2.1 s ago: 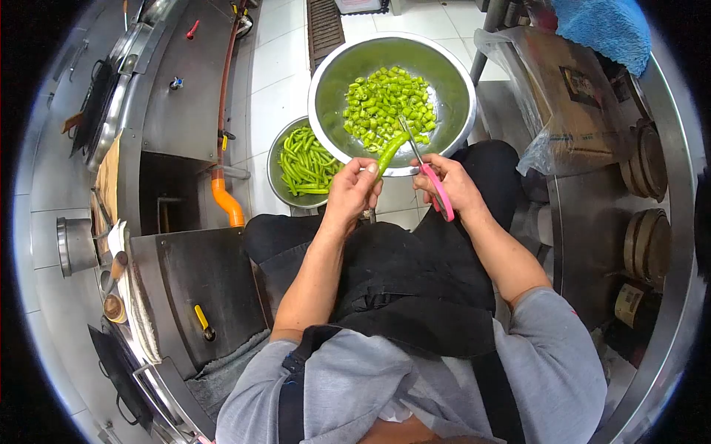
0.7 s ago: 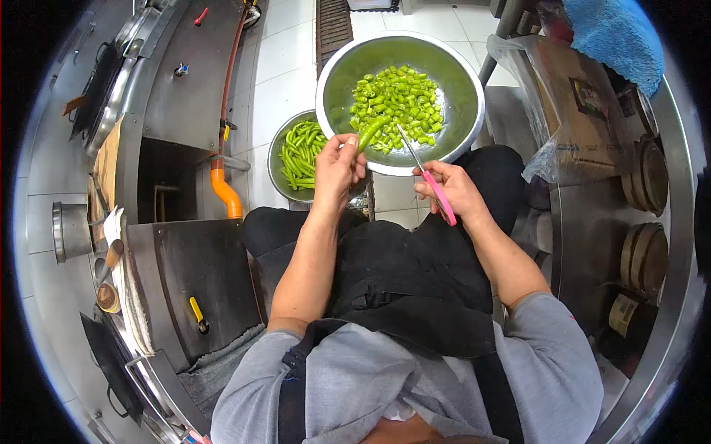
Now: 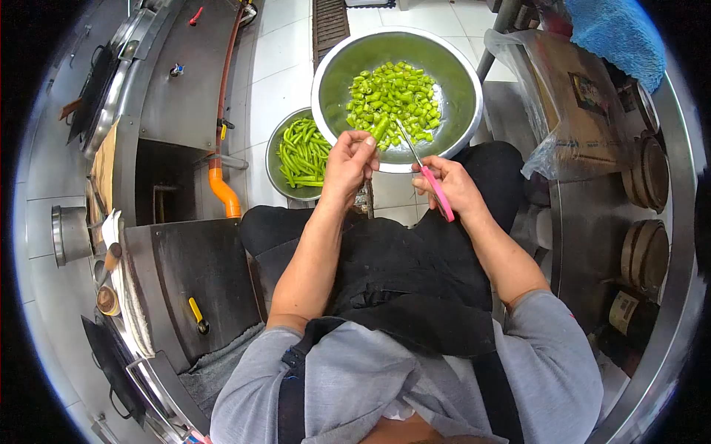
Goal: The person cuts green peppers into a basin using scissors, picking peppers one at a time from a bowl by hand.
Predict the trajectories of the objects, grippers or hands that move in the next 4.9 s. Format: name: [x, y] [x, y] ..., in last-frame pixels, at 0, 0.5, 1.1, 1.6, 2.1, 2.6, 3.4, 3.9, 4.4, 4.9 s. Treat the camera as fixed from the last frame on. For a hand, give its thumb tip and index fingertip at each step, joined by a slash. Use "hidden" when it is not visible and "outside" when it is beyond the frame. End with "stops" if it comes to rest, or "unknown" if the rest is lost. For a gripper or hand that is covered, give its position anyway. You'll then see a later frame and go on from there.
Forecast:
pink-handled scissors: [424, 169] [425, 170] [422, 172] [421, 171] [424, 170] [432, 160] [427, 130] [432, 146] [416, 178] [428, 163]
green pepper: [379, 131] [392, 145] [396, 144] [383, 131] [397, 139] hidden hidden hidden hidden hidden
green pepper: hidden hidden hidden hidden hidden hidden hidden hidden [322, 130] [386, 148]
left hand: [373, 140]/[373, 138] [392, 154]/[390, 142] [397, 153]/[392, 144] [381, 141]/[376, 132] [396, 145]/[392, 139] [310, 103]/[308, 93] [303, 164]/[299, 152] [299, 159]/[292, 162] [313, 148]/[315, 149] [373, 168]/[368, 165]
right hand: [412, 183]/[414, 171] [412, 185]/[413, 172] [411, 187]/[411, 170] [408, 187]/[411, 172] [412, 182]/[414, 175] [418, 169]/[420, 159] [418, 136]/[429, 131] [420, 147]/[427, 139] [403, 191]/[402, 171] [415, 173]/[416, 164]

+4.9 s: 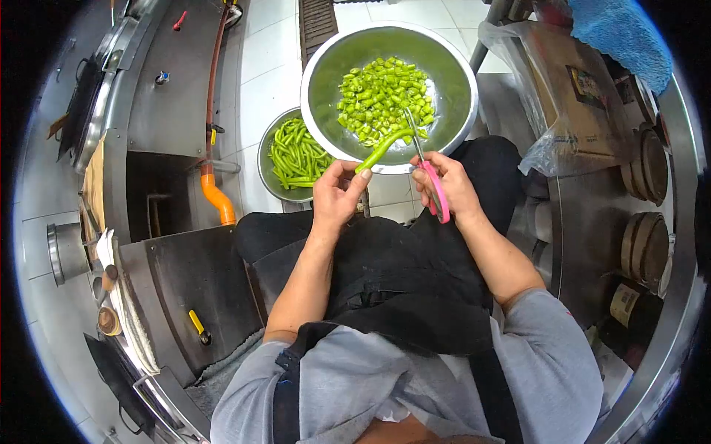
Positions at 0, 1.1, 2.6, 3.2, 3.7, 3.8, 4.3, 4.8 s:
pink-handled scissors: [424, 164] [413, 171] [411, 174] [409, 173] [407, 175] [406, 175] [413, 172] [419, 160]
green pepper: [380, 150] [375, 150] [378, 148] [382, 145] [366, 132] [372, 136] [387, 138] hidden
left hand: [368, 172]/[362, 168] [368, 164]/[365, 161] [376, 158]/[369, 151] [380, 155]/[375, 144] [365, 141]/[357, 133] [372, 145]/[363, 136] [386, 145]/[379, 136] [273, 121]/[267, 112]
right hand: [411, 175]/[412, 165] [401, 184]/[401, 171] [400, 190]/[401, 177] [400, 188]/[400, 176] [396, 192]/[397, 177] [396, 194]/[396, 177] [402, 183]/[403, 176] [407, 172]/[406, 159]

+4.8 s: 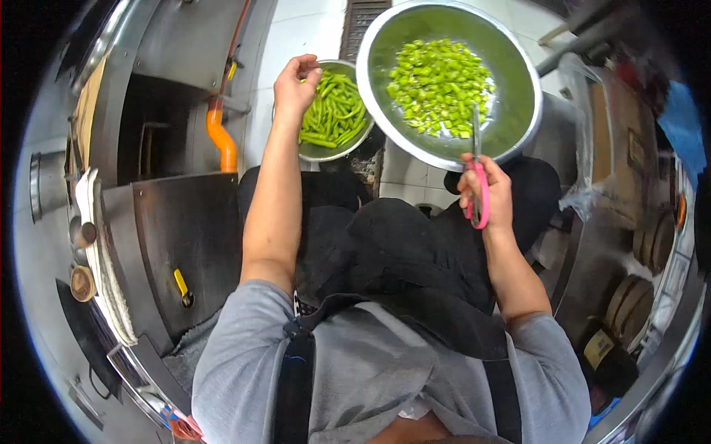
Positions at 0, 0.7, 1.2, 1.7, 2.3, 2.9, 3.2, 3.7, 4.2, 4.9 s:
pink-handled scissors: [478, 165] [481, 139] [480, 158] [475, 179] [482, 183] [475, 182] [474, 181] [471, 181] [465, 182] [464, 183]
green pepper: hidden hidden hidden [362, 81] [456, 148] [449, 148] [435, 131] [449, 145] stops
left hand: [318, 70]/[313, 57] [332, 117]/[328, 116] [319, 105]/[311, 105] [328, 88]/[328, 86] [430, 146]/[426, 142] [432, 149]/[425, 142] [414, 133]/[409, 128] [434, 151]/[428, 147] [445, 154]/[438, 149] [451, 154]/[445, 147]
right hand: [464, 174]/[463, 159] [473, 143]/[478, 140] [473, 165]/[473, 154] [459, 194]/[462, 169] [467, 192]/[468, 173] [461, 193]/[458, 176] [461, 193]/[459, 181] [459, 192]/[456, 182] [451, 196]/[452, 179] [450, 198]/[450, 181]

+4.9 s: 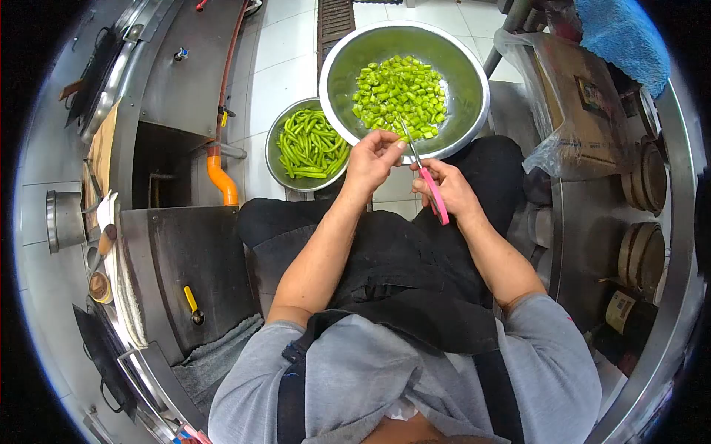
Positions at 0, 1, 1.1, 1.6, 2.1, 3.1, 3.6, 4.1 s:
pink-handled scissors: [422, 169] [424, 167] [425, 167] [433, 156] [434, 143] [440, 159] [428, 171] [433, 165]
green pepper: hidden hidden hidden hidden hidden [290, 157] [374, 137] [381, 143]
left hand: [403, 145]/[399, 142] [403, 140]/[399, 135] [401, 139]/[398, 131] [297, 100]/[295, 97] [307, 177]/[306, 179] [283, 151]/[288, 151] [346, 154]/[353, 151] [356, 155]/[361, 154]
right hand: [411, 183]/[412, 171] [414, 179]/[414, 171] [415, 176]/[416, 171] [420, 168]/[422, 156] [420, 152]/[433, 142] [426, 170]/[429, 154] [415, 187]/[415, 165] [421, 176]/[420, 167]

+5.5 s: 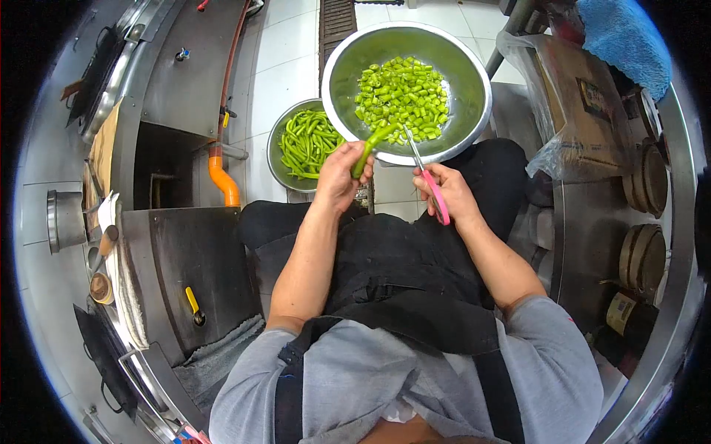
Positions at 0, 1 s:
green pepper: [371, 144] [376, 130]

